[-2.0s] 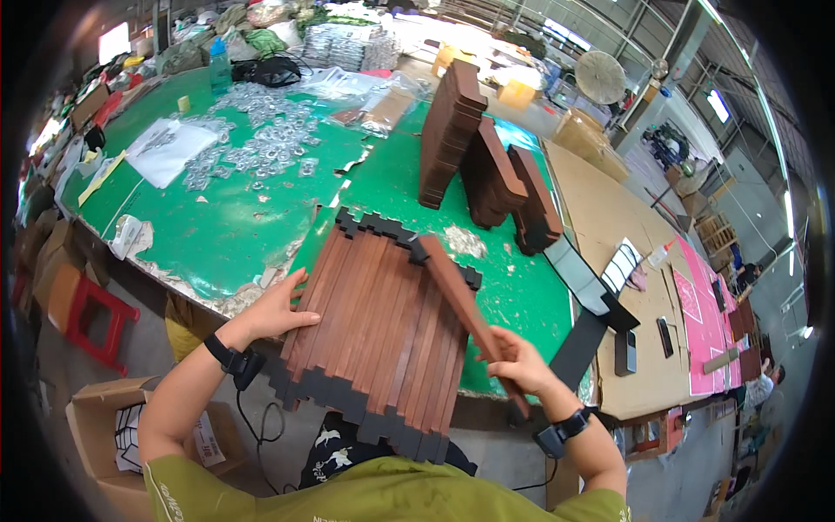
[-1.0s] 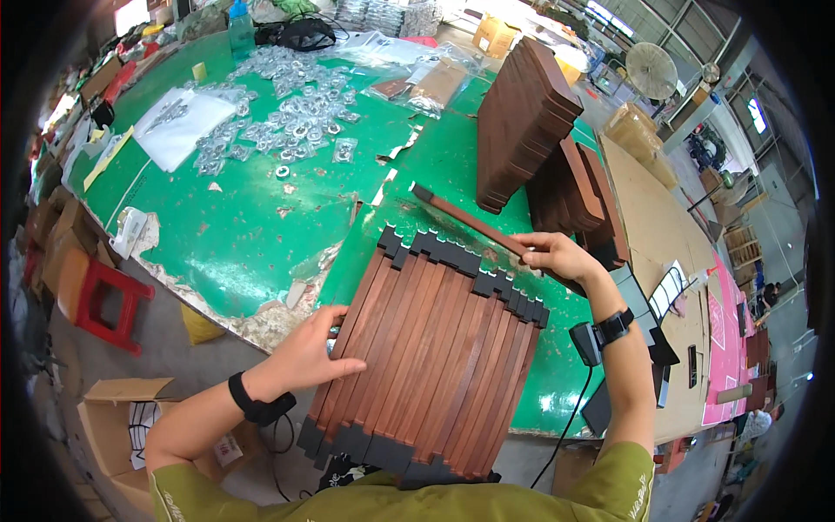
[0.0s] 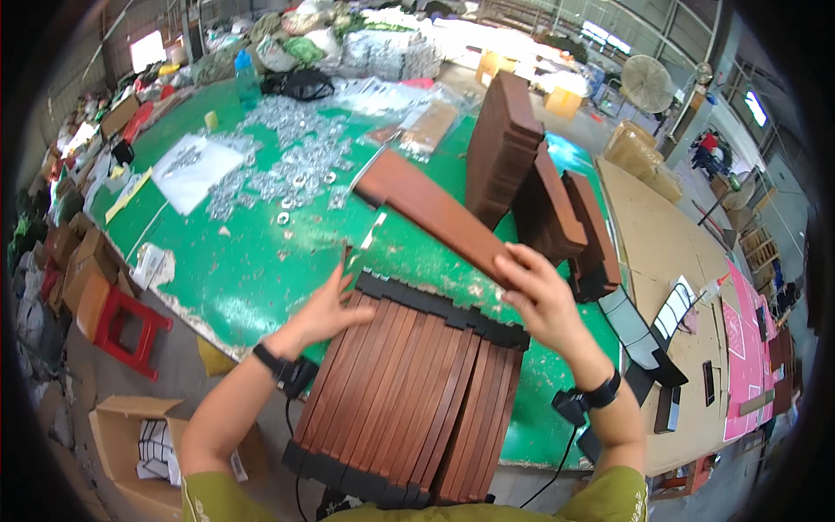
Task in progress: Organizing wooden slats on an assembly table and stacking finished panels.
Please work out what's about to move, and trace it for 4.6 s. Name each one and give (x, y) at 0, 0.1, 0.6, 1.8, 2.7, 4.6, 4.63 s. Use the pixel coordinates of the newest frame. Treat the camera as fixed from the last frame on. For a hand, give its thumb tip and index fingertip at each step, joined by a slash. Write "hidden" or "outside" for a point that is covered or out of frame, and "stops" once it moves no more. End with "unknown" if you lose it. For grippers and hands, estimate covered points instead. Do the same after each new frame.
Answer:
bunch of brown wooden slats with black ends: (408, 391) (404, 391) (406, 388) (398, 389) (404, 400) (403, 367) (405, 367)
single brown wooden slat: (444, 219) (432, 270) (425, 242) (452, 313) (465, 294) (477, 364) (479, 364)
left hand: (369, 318)/(335, 263) (354, 357)/(328, 286) (330, 425)/(311, 360) (320, 417)/(312, 352) (326, 433)/(299, 370) (418, 489)/(443, 486) (422, 489)/(446, 485)
right hand: (504, 297)/(499, 261) (497, 321)/(485, 292) (491, 308)/(479, 278) (465, 334)/(453, 310) (512, 343)/(505, 315) (482, 423)/(494, 372) (482, 423)/(494, 373)

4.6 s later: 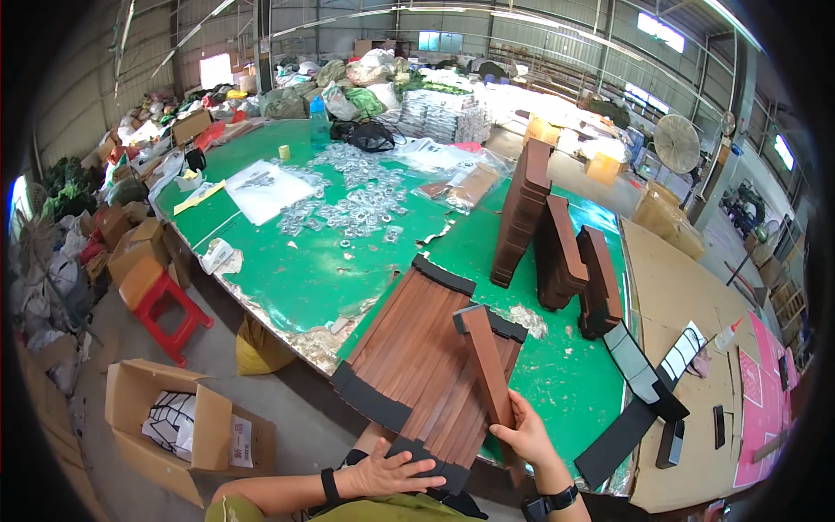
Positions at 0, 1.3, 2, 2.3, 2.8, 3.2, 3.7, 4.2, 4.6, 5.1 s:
bunch of brown wooden slats with black ends: (431, 369) (426, 353) (453, 345) (449, 346) (446, 344) (431, 348) (431, 344) (446, 342) stops
single brown wooden slat: (493, 378) (489, 363) (448, 376) (420, 381) (398, 371) (421, 417) (415, 407) (431, 383) (438, 386) (434, 399)
left hand: (424, 484)/(446, 479) (451, 468)/(465, 448) (392, 427)/(322, 371) (397, 426)/(322, 374) (367, 401)/(331, 365) (335, 398)/(317, 373) (335, 394)/(320, 369) (416, 487)/(425, 477) (444, 465)/(457, 457) (444, 492)/(455, 483)
right hand: (489, 429)/(506, 390) (495, 423)/(513, 381) (485, 451)/(497, 402) (467, 452)/(468, 411) (454, 445)/(443, 416) (428, 442)/(420, 411) (422, 435)/(410, 409) (450, 427)/(445, 397) (465, 436)/(460, 407) (460, 442)/(448, 417)

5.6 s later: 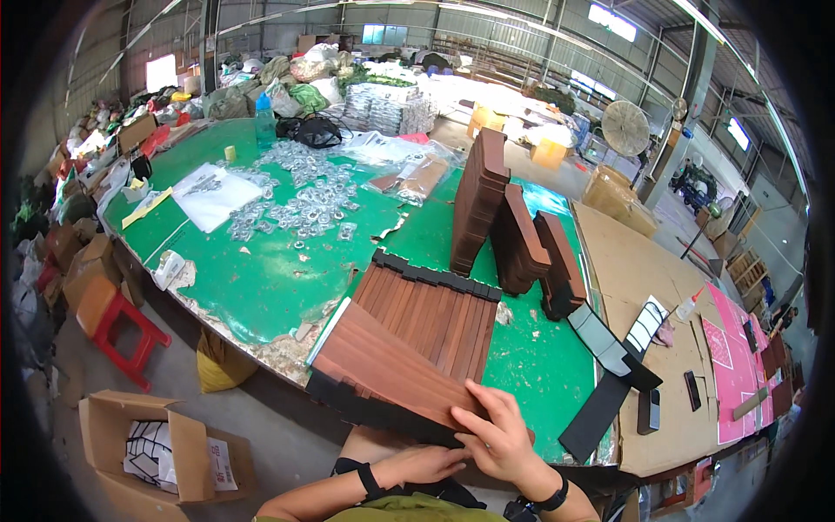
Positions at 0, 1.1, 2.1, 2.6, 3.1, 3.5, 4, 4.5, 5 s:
single brown wooden slat: (407, 375) (400, 402) (395, 406) (396, 402) (392, 398) (340, 367) (434, 309) (423, 413) (532, 410)
left hand: (462, 468)/(469, 457) (351, 439)/(347, 434) (298, 406)/(293, 396) (310, 412)/(305, 399) (309, 406)/(303, 390) (302, 420)/(295, 406) (311, 419)/(286, 390) (303, 418)/(282, 386) (293, 404)/(278, 378)
right hand: (461, 437)/(454, 410) (442, 439)/(415, 421) (407, 432)/(386, 413) (409, 432)/(392, 407) (408, 424)/(392, 408) (422, 421)/(394, 401) (492, 382)/(481, 359) (450, 438)/(428, 422) (527, 410)/(541, 388)

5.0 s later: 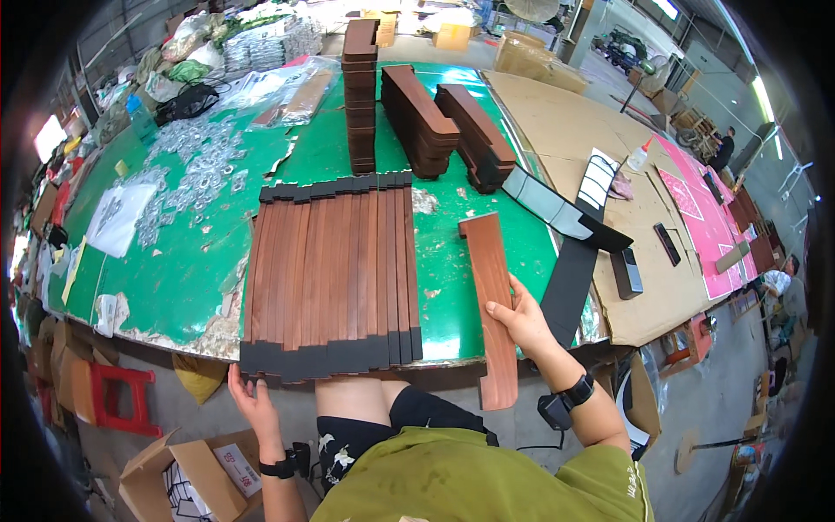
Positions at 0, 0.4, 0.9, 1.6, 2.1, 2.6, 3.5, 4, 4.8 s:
single brown wooden slat: (493, 303) (496, 266) (525, 272) (479, 299) (483, 297) (437, 290) (487, 286) (470, 267) (418, 272)
left hand: (259, 382)/(234, 363) (257, 380)/(234, 363) (249, 387)/(227, 371) (253, 383)/(231, 364) (255, 377)/(236, 359) (211, 354)/(201, 346) (248, 336)/(242, 314) (249, 335)/(244, 312) (235, 319)/(235, 305)
right hand: (486, 305)/(496, 275) (502, 287)/(510, 242) (532, 254)/(516, 248) (504, 284)/(491, 268) (469, 308)/(493, 267) (425, 319)/(447, 267) (491, 306)/(499, 259) (474, 311)/(479, 264) (413, 251)/(413, 220)

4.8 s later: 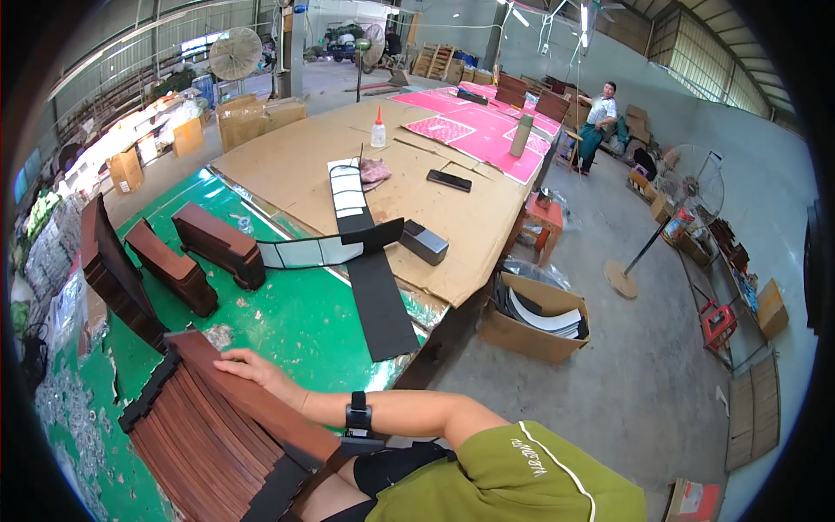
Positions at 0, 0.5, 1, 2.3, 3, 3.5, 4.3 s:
bunch of brown wooden slats with black ends: (202, 450) (202, 450) (207, 454) (203, 448) (205, 443) (205, 445) (218, 439)
single brown wooden slat: (254, 402) (264, 407) (277, 401) (251, 391) (248, 386) (244, 389) (254, 405)
left hand: outside (193, 517)/(180, 505) outside/(185, 505) outside/(190, 510) (208, 514)/(182, 500) (205, 516)/(186, 501) outside/(189, 513)
right hand: (237, 389)/(215, 368) (255, 409)/(234, 378) (271, 411)/(254, 373) (248, 413)/(242, 369) (242, 399)/(244, 366) (239, 402)/(240, 366) (249, 417)/(243, 383)

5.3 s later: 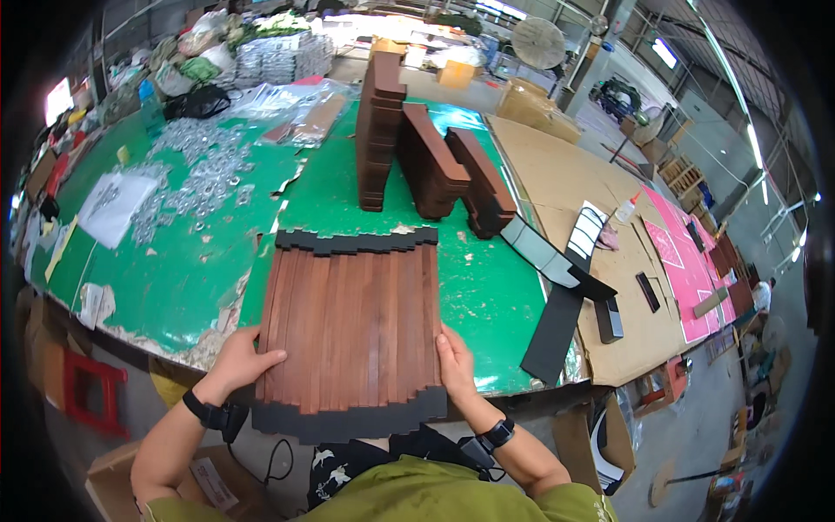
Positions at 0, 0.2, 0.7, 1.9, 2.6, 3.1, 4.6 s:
bunch of brown wooden slats with black ends: (350, 329) (346, 328) (285, 289) (200, 295) (232, 291) (233, 295) (284, 236)
single brown wooden slat: (434, 320) (436, 307) (308, 266) (188, 262) (200, 250) (201, 259) (272, 194)
left hand: (277, 357)/(270, 333) (273, 355)/(271, 341) (264, 337)/(268, 327) (143, 378)/(165, 263) (175, 379)/(198, 362) (185, 392)/(205, 381) (261, 307)/(281, 305)
right hand: (436, 337)/(436, 322) (443, 326)/(441, 311) (328, 287)/(321, 235) (195, 270)/(193, 270) (245, 319)/(267, 269) (256, 338)/(268, 288) (316, 266)/(323, 232)

